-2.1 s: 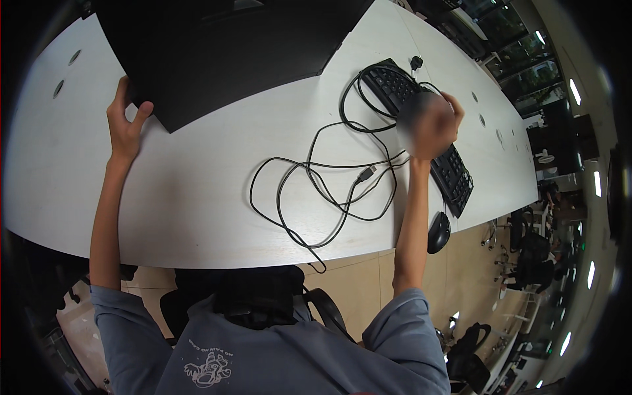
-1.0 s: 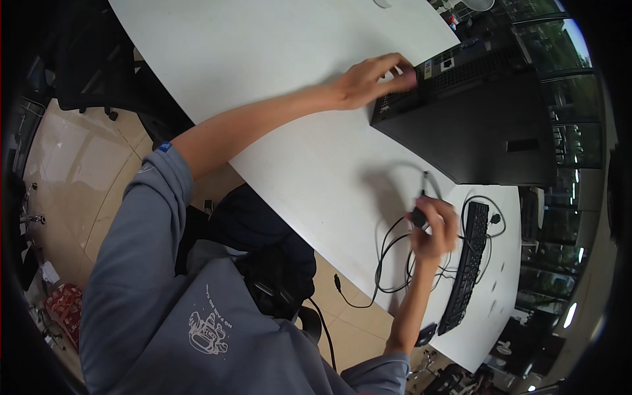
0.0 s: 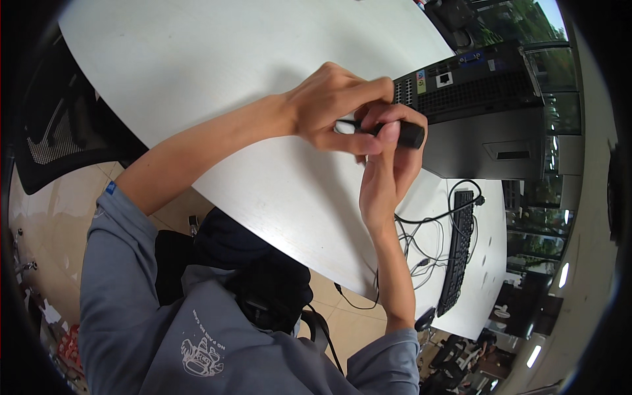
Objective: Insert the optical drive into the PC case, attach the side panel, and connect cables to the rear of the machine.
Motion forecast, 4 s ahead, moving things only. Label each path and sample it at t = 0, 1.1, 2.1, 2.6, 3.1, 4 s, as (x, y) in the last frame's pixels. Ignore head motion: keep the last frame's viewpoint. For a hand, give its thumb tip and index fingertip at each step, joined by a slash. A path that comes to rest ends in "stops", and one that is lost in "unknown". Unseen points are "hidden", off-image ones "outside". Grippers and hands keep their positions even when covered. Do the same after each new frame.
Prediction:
black PC case: (479, 114) (479, 114) (458, 116) (460, 129) stops
thick black power cable: (410, 221) (385, 174) (385, 175) (372, 168) (388, 180) (388, 180)
left hand: (385, 149)/(374, 113) (360, 95)/(344, 79) (355, 102)/(344, 93) (342, 86)/(340, 81) (346, 40)/(332, 52) (359, 60)/(354, 65)
right hand: (390, 122)/(378, 110) (516, 204)/(521, 203) (549, 166)/(546, 149) (544, 154)/(544, 141) (475, 229)/(483, 226) (439, 257)/(449, 250)

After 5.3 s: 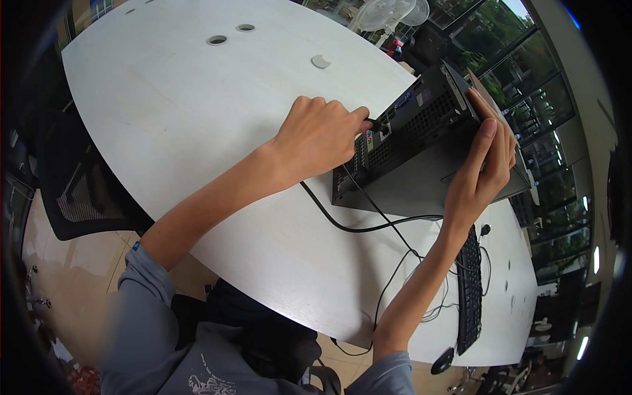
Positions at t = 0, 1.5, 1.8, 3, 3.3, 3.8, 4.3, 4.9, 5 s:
thin black keyboard USB cable: (395, 229) (402, 247) stops
left hand: (358, 124)/(345, 126) (268, 83)/(273, 98) (277, 94)/(279, 112) (273, 89)/(276, 103) (280, 94)/(282, 109) (284, 93)/(286, 106) (280, 92)/(282, 105) (282, 94)/(283, 109) (286, 92)/(285, 104)
right hand: (491, 119)/(474, 95) (465, 250)/(477, 238) (455, 271)/(470, 263) (416, 313)/(423, 306) (424, 324)/(435, 316) (395, 333)/(407, 320) (355, 349)/(346, 342) (397, 334)/(401, 340) (405, 308)/(402, 307)

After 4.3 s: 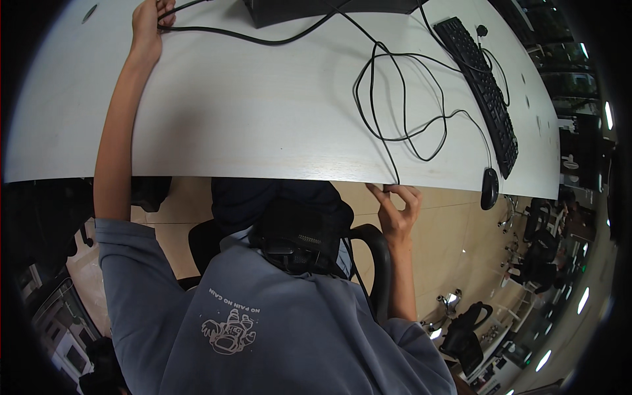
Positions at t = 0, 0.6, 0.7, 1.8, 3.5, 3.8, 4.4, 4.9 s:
thin black mouse USB cable: (382, 140) (381, 142) (370, 133) (254, 64) (243, 25) (251, 23) (393, 130) (393, 130)
left hand: outside outside outside outside outside outside outside (182, 4)/(169, 13)
right hand: (385, 193)/(371, 186) (422, 153)/(430, 159) (415, 108)/(410, 108) (280, 66)/(279, 37) (309, 45)/(311, 35) (299, 43)/(301, 34) (286, 57)/(284, 48) (387, 19)/(404, 12)

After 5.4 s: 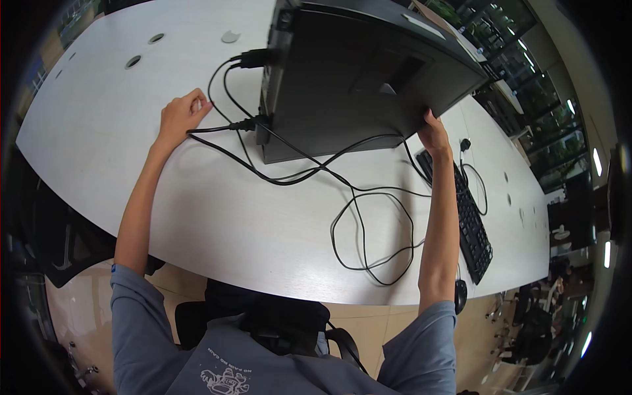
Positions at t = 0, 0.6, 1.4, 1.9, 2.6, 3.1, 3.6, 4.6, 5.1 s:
black PC case: (360, 81) (363, 81) (357, 101) (351, 117) (355, 130) (355, 123) stops
left hand: (210, 102)/(199, 105) (210, 101)/(199, 106) (202, 103)/(189, 106) (198, 102)/(188, 103) (193, 102)/(185, 103) stops
right hand: (424, 107)/(413, 91) (431, 118)/(428, 102) (401, 156)/(421, 135) (390, 170)/(406, 149) (413, 169)/(426, 162) (410, 164)/(412, 151) (411, 164)/(414, 169) (424, 160)/(425, 152) (426, 161)/(425, 154)

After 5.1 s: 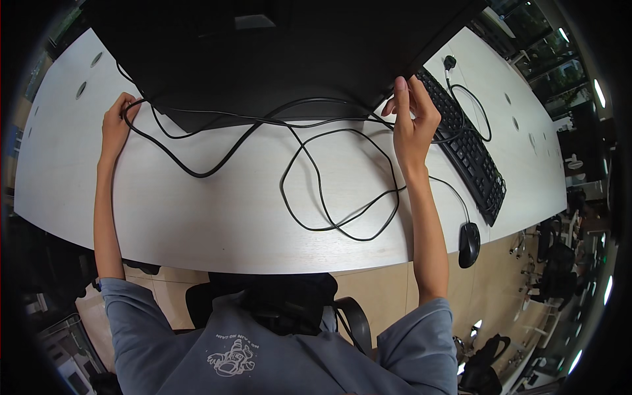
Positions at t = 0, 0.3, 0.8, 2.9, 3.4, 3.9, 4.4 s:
right hand: (393, 82)/(392, 75) (395, 84)/(406, 79) (381, 90)/(403, 79) (386, 89)/(402, 83) (386, 90)/(402, 80) (388, 90)/(403, 80) (391, 86)/(402, 85)

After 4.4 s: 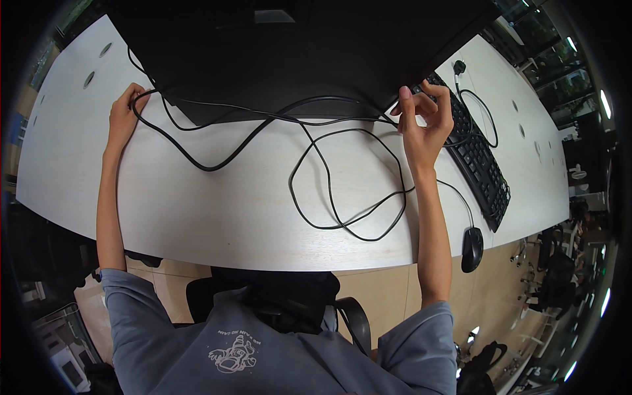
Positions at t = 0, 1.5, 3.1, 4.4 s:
right hand: (403, 88)/(413, 88) (364, 117)/(370, 118) unknown

